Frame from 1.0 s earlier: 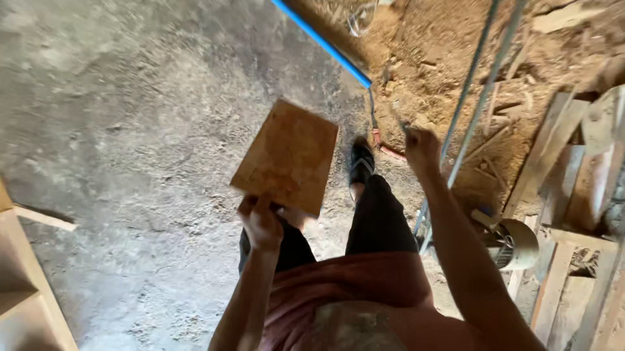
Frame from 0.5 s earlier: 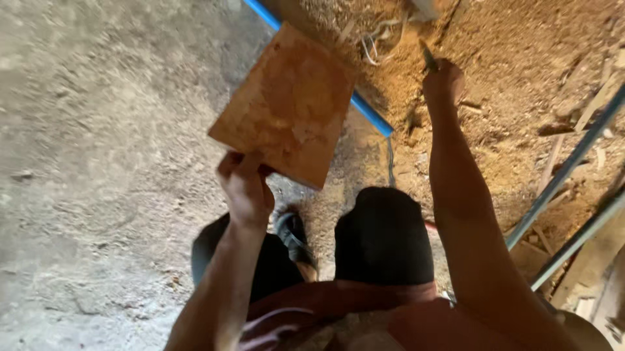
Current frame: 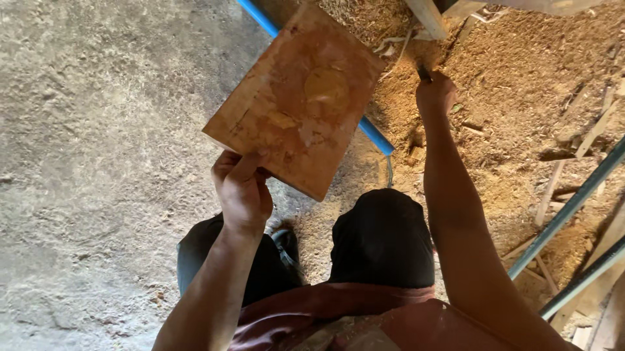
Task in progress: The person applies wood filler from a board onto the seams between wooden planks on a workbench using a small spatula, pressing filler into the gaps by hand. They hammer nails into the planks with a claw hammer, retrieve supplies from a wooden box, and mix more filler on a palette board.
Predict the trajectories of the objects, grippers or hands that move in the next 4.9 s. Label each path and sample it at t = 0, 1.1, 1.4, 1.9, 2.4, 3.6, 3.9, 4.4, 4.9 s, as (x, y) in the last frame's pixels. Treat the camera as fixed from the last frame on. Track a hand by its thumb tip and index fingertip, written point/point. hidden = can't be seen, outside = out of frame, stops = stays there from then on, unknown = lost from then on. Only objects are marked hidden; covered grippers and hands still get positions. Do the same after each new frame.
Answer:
wooden palette board with filler: (295, 101) (352, 86) (349, 92) (302, 97) (306, 98) hidden hidden hidden hidden
small metal spatula: (424, 74) (373, 121) (402, 114) (434, 75) (432, 73) hidden hidden hidden hidden
left hand: (257, 151)/(257, 147) (307, 128)/(305, 128) (303, 130)/(302, 124) (270, 135)/(267, 135) (272, 137)/(271, 130) unknown
right hand: (426, 63)/(424, 59) (389, 136)/(381, 119) (418, 130)/(403, 114) (437, 72)/(439, 72) (428, 56)/(431, 57) unknown

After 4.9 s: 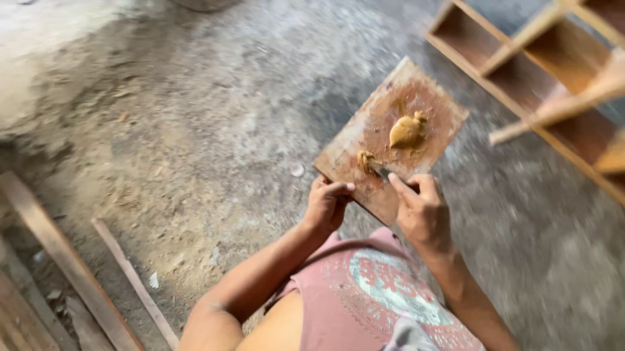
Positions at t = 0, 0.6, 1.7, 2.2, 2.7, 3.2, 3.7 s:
wooden palette board with filler: (393, 140) (308, 14) outside outside outside outside outside
small metal spatula: (383, 173) (318, 14) outside outside outside outside outside
left hand: (350, 187)/(350, 174) (292, 55)/(285, 48) outside outside outside outside outside
right hand: (403, 192)/(392, 177) (341, 23)/(326, 11) outside outside outside outside outside

